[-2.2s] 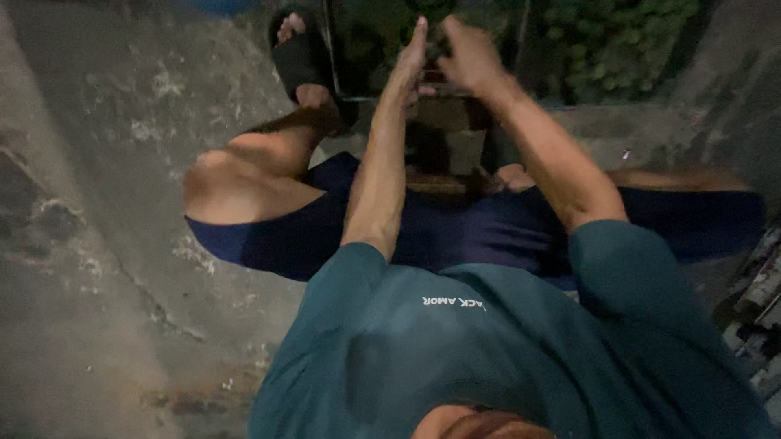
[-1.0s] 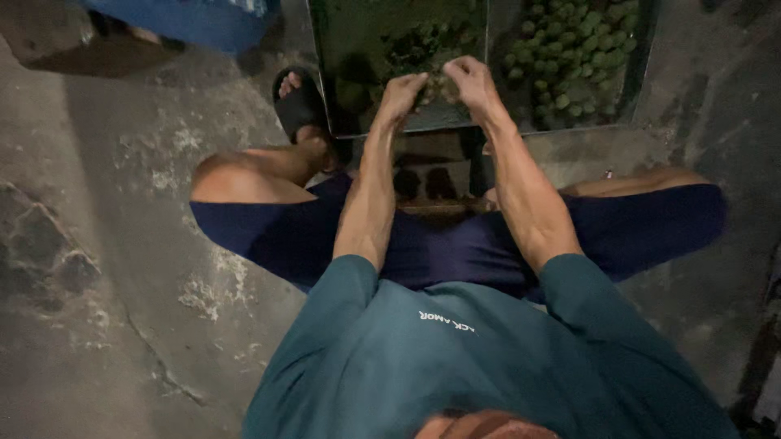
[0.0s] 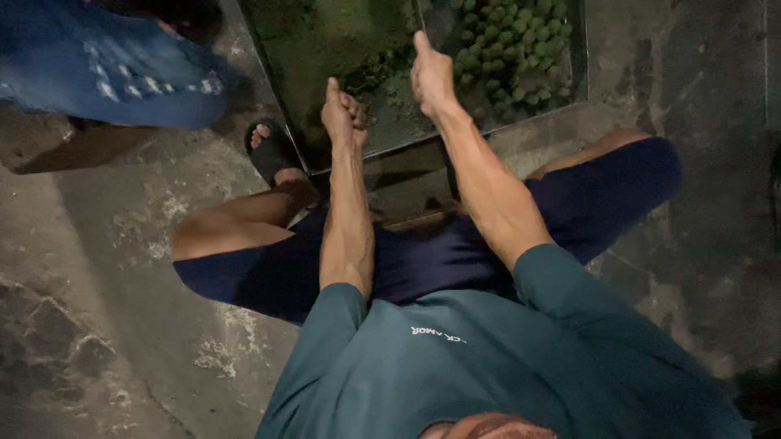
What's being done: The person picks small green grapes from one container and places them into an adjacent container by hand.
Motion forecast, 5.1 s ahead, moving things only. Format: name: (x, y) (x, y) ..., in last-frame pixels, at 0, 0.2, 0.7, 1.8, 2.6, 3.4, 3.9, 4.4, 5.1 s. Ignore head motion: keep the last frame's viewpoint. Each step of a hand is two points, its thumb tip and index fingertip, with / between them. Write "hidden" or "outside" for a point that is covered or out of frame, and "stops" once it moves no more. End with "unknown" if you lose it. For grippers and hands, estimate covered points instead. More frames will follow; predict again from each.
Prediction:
green paste ball: (351, 112) (367, 100) (363, 105) hidden (354, 89) (353, 105) (342, 100) (347, 96) (353, 101)
green paste ball: (405, 85) (405, 84) hidden hidden (421, 78) (422, 82) (423, 85) (432, 81) hidden
left hand: (331, 82)/(343, 104) (350, 80)/(363, 88) (347, 80)/(362, 93) (341, 79)/(351, 104) (336, 69)/(355, 68) (331, 79)/(350, 90) (317, 81)/(338, 89) (325, 82)/(347, 84) (330, 74)/(346, 92)
right hand: (422, 43)/(420, 69) (411, 58)/(407, 73) (431, 59)/(431, 90) (412, 68)/(419, 100) (416, 59)/(409, 64) (429, 63)/(425, 84) (428, 59)/(423, 75) (436, 65)/(422, 76) (412, 65)/(410, 89)

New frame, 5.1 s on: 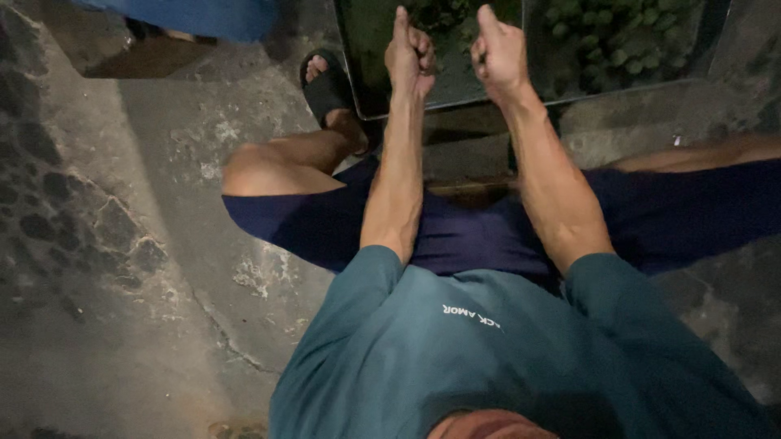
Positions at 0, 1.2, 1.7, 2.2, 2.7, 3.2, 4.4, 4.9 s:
left hand: (396, 20)/(410, 43) (386, 35)/(393, 7) (327, 73)/(334, 55) (342, 75)/(349, 58) (353, 74)/(360, 60) (357, 79)/(367, 66) (454, 28)/(445, 47) (456, 43)/(452, 46)
right hand: (490, 18)/(483, 46) (449, 78)/(456, 61) (428, 107)/(417, 98) (491, 123)/(481, 116) (501, 86)/(492, 81) (488, 104)/(474, 96) (472, 47)/(491, 31) (476, 54)/(502, 39)

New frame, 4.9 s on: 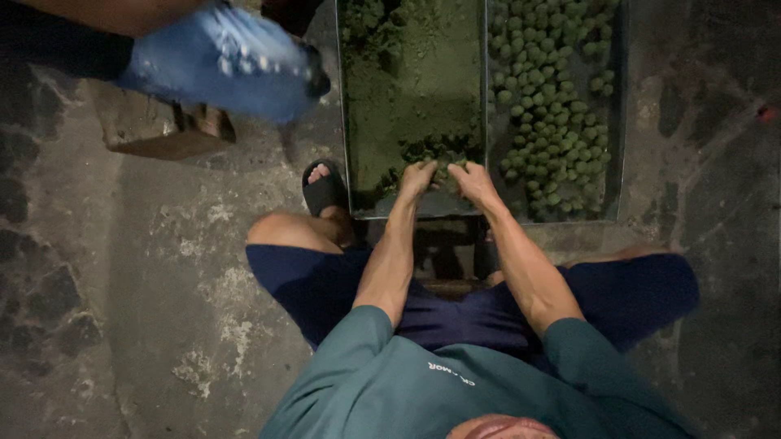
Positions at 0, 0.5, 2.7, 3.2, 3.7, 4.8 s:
green paste ball: (436, 176) hidden (383, 155) (402, 164) (416, 166) (416, 155)
green paste ball: (453, 174) (453, 172) hidden hidden hidden (461, 159)
left hand: (434, 158)/(429, 161) (436, 155)/(432, 164) (373, 141)/(383, 139) (392, 150)/(400, 143) (405, 150)/(419, 150) (405, 138)/(415, 152)
right hand: (450, 167)/(469, 160) (454, 161)/(462, 176) unknown

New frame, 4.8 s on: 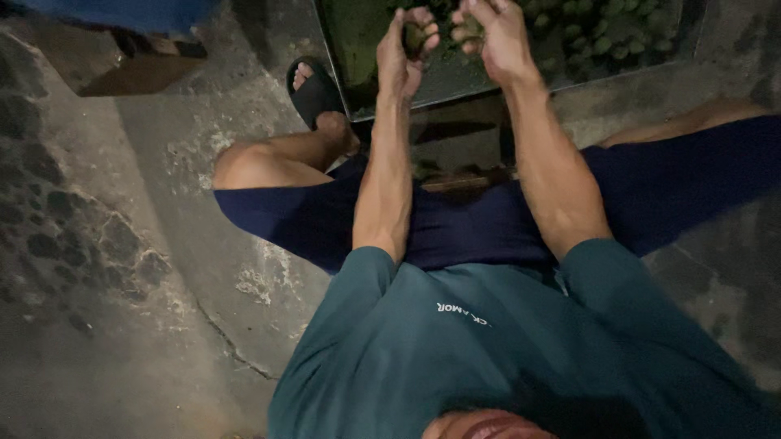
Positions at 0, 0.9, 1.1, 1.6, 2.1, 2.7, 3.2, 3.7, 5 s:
green paste ball: (472, 28) (464, 49) (463, 53) hidden hidden hidden hidden hidden hidden
left hand: (394, 15)/(412, 32) (392, 29)/(405, 52) (395, 37)/(415, 34) (423, 35)/(429, 26) (378, 35)/(393, 53) (381, 30)/(399, 51) (397, 30)/(413, 47) outside (411, 34)/(429, 49)
right hand: (489, 1)/(481, 30) (474, 13)/(471, 46) (464, 33)/(453, 35) (432, 44)/(429, 28) (485, 28)/(489, 15) (477, 13)/(472, 45) (490, 25)/(483, 51) (508, 10)/outside (436, 73)/(425, 50)

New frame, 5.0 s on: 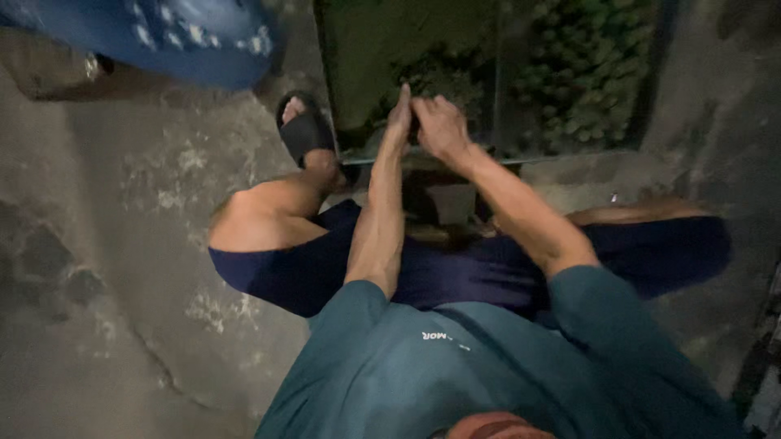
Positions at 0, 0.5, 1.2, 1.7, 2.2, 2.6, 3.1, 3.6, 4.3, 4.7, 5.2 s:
green paste ball: hidden hidden (422, 111) (419, 103) (420, 103) (415, 104) (409, 104) (403, 104) (408, 101) (412, 99) (397, 103)
green paste ball: hidden (450, 101) (456, 111) (479, 92) (463, 95) (467, 96) (473, 97) stops
left hand: (404, 88)/(418, 101) (412, 82)/(412, 106) (416, 90)/(425, 94) (409, 86)/(422, 84) (407, 82)/(422, 81) (399, 80)/(406, 102) (396, 80)/(406, 97) (389, 79)/(402, 92) (392, 76)/(405, 93) (392, 77)/(413, 92) (381, 81)/(404, 89)
right hand: (427, 127)/(419, 106) (444, 105)/(445, 104) (454, 93)/(453, 107) (486, 74)/(476, 76) (480, 74)/(475, 81) (491, 70)/(483, 97) (486, 68)/(477, 93) (488, 67)/(475, 86) (483, 70)/(474, 97) (490, 66)/(476, 85) (487, 72)/(470, 85)

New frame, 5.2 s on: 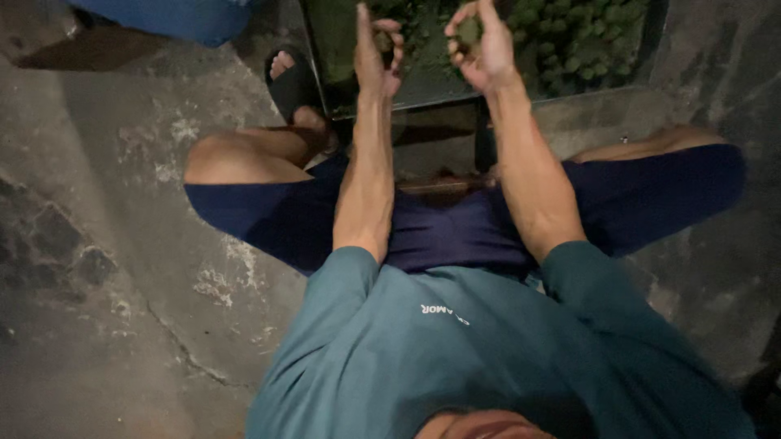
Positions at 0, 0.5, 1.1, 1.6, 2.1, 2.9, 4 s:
green paste ball: (384, 46) (395, 41) (391, 56) (481, 46) hidden hidden hidden
green paste ball: (469, 32) (472, 30) (469, 53) (498, 50) (460, 41) hidden hidden
left hand: (365, 22)/(392, 31) (379, 24)/(400, 26) (369, 35)/(390, 45) (457, 27)/(468, 30) unknown
right hand: (480, 3)/(463, 21) (480, 14)/(463, 26) (477, 24)/(463, 44) (522, 30)/(511, 19) (473, 12)/(460, 27) (496, 31)/(488, 55) (434, 40)/(432, 21)

